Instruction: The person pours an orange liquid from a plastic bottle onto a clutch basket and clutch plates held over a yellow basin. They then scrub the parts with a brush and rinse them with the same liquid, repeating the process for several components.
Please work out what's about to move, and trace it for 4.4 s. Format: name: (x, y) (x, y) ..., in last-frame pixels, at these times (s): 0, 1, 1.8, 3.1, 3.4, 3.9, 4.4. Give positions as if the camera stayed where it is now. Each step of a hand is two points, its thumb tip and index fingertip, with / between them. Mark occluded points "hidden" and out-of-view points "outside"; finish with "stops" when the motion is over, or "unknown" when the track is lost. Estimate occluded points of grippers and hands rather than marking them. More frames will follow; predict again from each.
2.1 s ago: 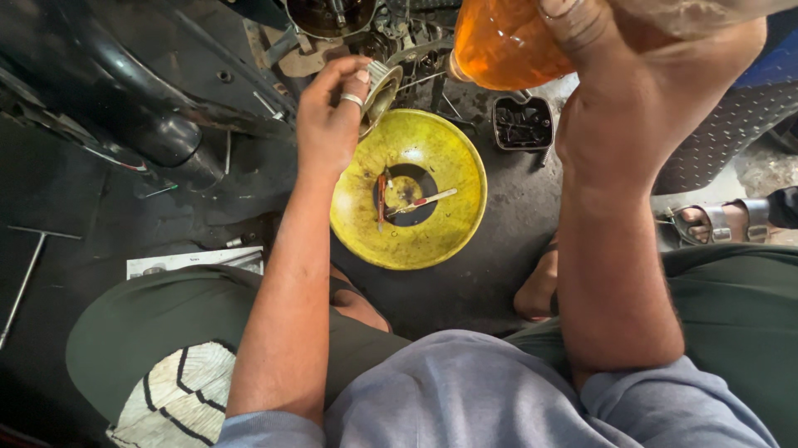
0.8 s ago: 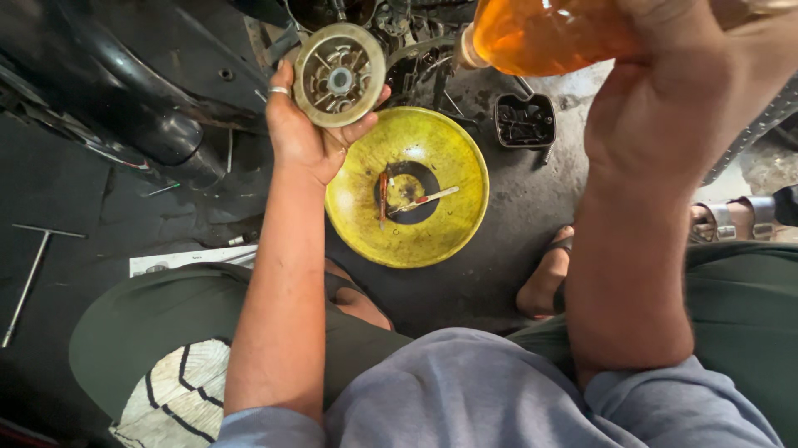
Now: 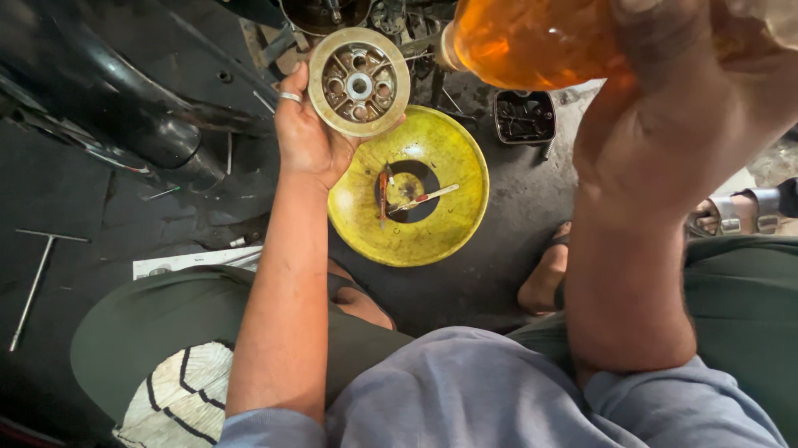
plastic bottle of orange liquid: (592, 35) (583, 40) (563, 37) outside outside outside (606, 2)
round ribbed metal clutch hub: (358, 83) (360, 86) (369, 95) (363, 64) outside (385, 77) (357, 64)
left hand: (298, 70)/(344, 49) (309, 75)/(336, 37) (348, 90)/(367, 57) (385, 70)/(364, 27) (406, 0)/outside (396, 104)/(391, 66) (297, 41)/(335, 20)
right hand: outside (633, 4)/(623, 17) outside outside outside unknown

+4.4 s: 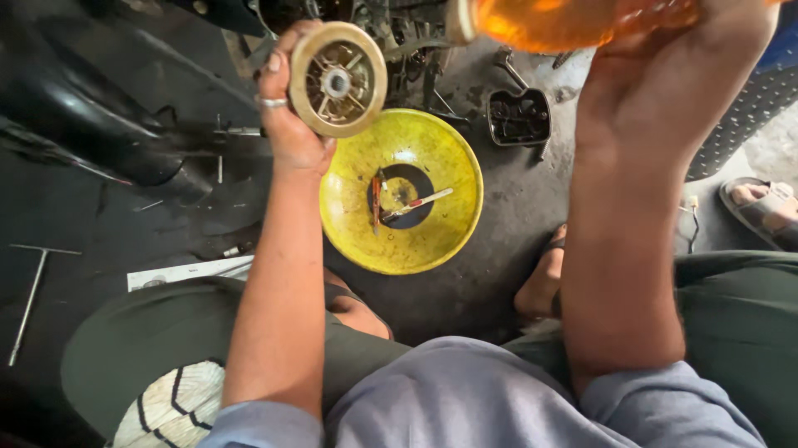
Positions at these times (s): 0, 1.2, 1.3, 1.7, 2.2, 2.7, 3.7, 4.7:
plastic bottle of orange liquid: (586, 17) (558, 66) (571, 58) (567, 36) (520, 65) outside outside hidden
round ribbed metal clutch hub: (337, 80) (329, 82) (340, 79) (382, 94) (380, 81) (382, 79) (370, 86) (418, 120)
left hand: (272, 60)/(312, 36) (247, 55)/(309, 27) (277, 62)/(320, 23) (395, 128)/(369, 47) (398, 127)/(352, 27) (393, 123)/(342, 26) (390, 107)/(344, 43) (420, 135)/(394, 109)
right hand: outside/(688, 10) (594, 26)/outside (596, 28)/outside outside outside outside outside outside

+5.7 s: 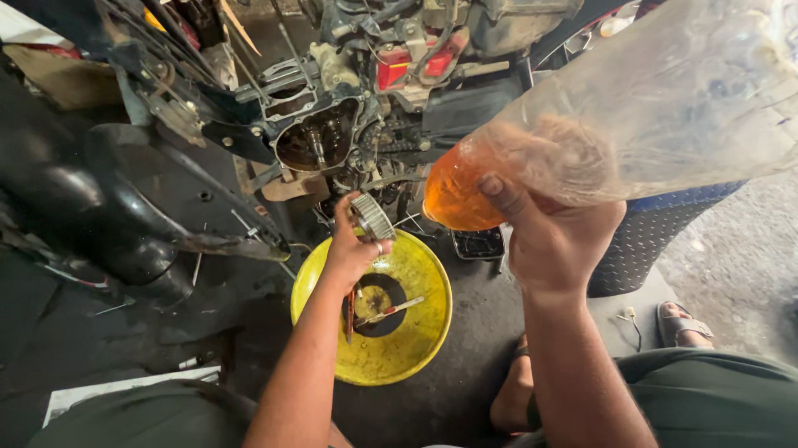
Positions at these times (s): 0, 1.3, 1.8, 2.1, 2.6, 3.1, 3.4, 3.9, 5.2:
plastic bottle of orange liquid: (605, 134) (541, 238) (497, 270) stops
round ribbed metal clutch hub: (372, 219) (369, 225) (368, 226) (372, 227) (373, 222) (380, 293) (419, 251) (422, 246) outside
left hand: (390, 245)/(358, 197) (335, 211)/(387, 222) (335, 212)/(384, 225) (338, 211)/(387, 225) (338, 202)/(391, 214) (366, 243)/(401, 261) (377, 225)/(420, 231) (377, 222)/(423, 229) outside
right hand: (491, 181)/(538, 136) (556, 220)/(550, 218) (517, 257)/(509, 263) (511, 262)/(513, 270) (510, 283)/(513, 288) (491, 293)/(491, 306) (487, 291)/(490, 306) (482, 287)/(487, 304) (447, 292)/(459, 305)

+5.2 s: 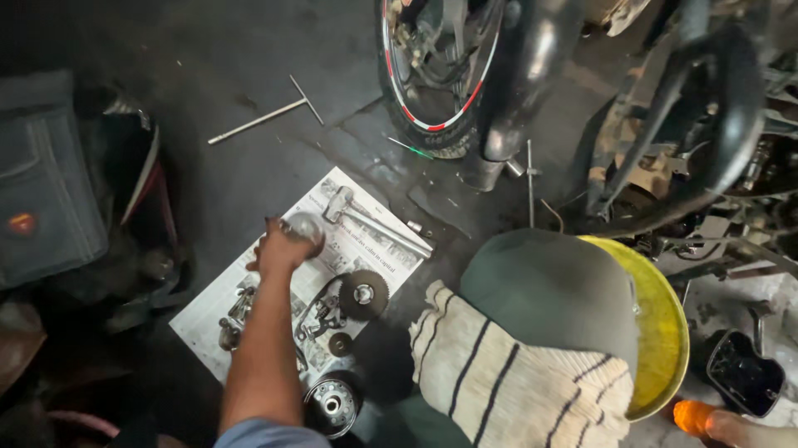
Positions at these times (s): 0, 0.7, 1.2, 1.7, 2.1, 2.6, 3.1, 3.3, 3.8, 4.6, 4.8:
round ribbed metal clutch hub: (303, 233) (300, 256) stops
dark engine side cover: hidden hidden hidden (653, 233) (653, 233) (644, 232) (555, 214) (560, 214) (524, 206) (521, 230) (505, 239)
left hand: (318, 237)/(279, 216) (267, 253)/(254, 256) (278, 268)/(265, 278) (538, 283)/(515, 225) (515, 350)/(517, 327) (531, 370)/(532, 356) (543, 348)/(545, 335) (567, 307)/(568, 282) (566, 257)/(555, 229) (552, 226)/(548, 190) (552, 228)/(541, 202)

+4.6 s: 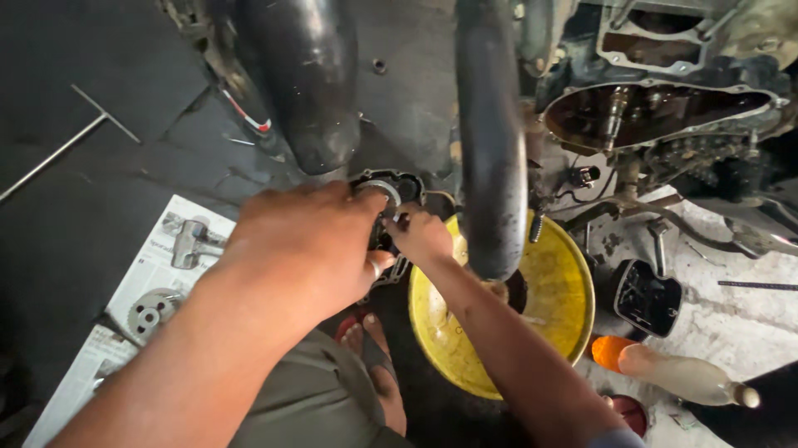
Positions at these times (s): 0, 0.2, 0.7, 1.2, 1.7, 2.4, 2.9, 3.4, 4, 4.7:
dark engine side cover: (389, 227) (376, 256) stops
stack of clutch plates: hidden hidden (388, 234) (392, 241) (395, 242) (399, 246) (651, 353) (666, 328) (598, 306) (628, 336)
toothed steel clutch ring: hidden hidden hidden hidden hidden hidden hidden (705, 359) (649, 340) outside
left hand: (378, 260)/(368, 207) (383, 259)/(369, 220) (376, 271)/(361, 232) (384, 279)/(373, 230) (388, 277)/(386, 228) (375, 270)/(373, 225) (614, 432)/(606, 282) (618, 354)/(630, 325) (563, 328)/(572, 306) (575, 346)/(592, 313)
right hand: (386, 225)/(400, 215) (360, 246)/(376, 235) (400, 235)/(403, 226) (402, 256)/(413, 228) (387, 261)/(430, 212) (414, 241)/(421, 214) (709, 374)/(710, 306) (736, 339)/(758, 299) (686, 324)/(699, 312) outside

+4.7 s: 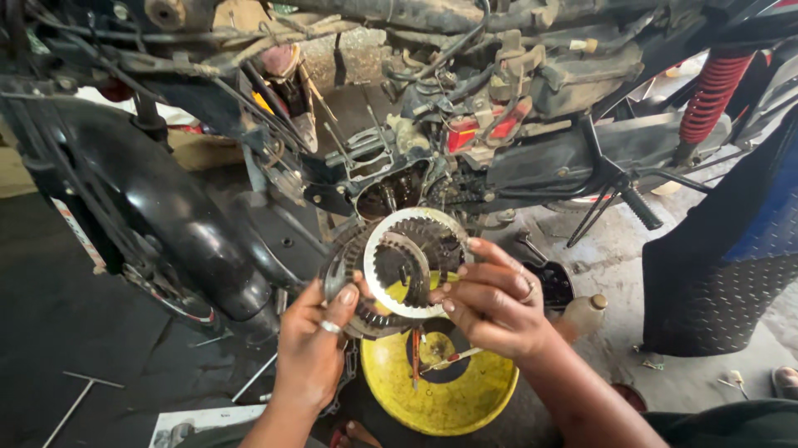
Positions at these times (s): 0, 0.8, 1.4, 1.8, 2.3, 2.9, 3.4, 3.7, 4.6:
stack of clutch plates: (378, 280) (377, 275) (377, 277) (386, 278) (388, 273) (376, 294) (393, 298) (390, 298) (384, 296)
toothed steel clutch ring: (416, 263) (415, 261) (418, 262) (463, 201) (489, 361) (438, 333) stops
dark clutch friction ring: hidden hidden hidden hidden (400, 272) (438, 315) (502, 261) stops
toothed steel clutch ring: hidden hidden hidden hidden hidden (383, 297) (401, 299) (398, 299) (463, 351)
left hand: (350, 295)/(360, 280) (357, 299)/(363, 283) (356, 298)/(361, 281) (362, 295)/(367, 282) (365, 295)/(367, 281) (372, 307)/(371, 294) (386, 309)/(383, 295) (383, 310)/(382, 295) (374, 307)/(375, 293)
right hand: (440, 297)/(456, 309) (441, 292)/(450, 303) (452, 276)/(463, 290) (492, 223)/(503, 218) (493, 344)/(482, 332) (458, 309)/(454, 312) (502, 295)/(497, 296) (463, 287)/(450, 286) (483, 346)/(475, 339)

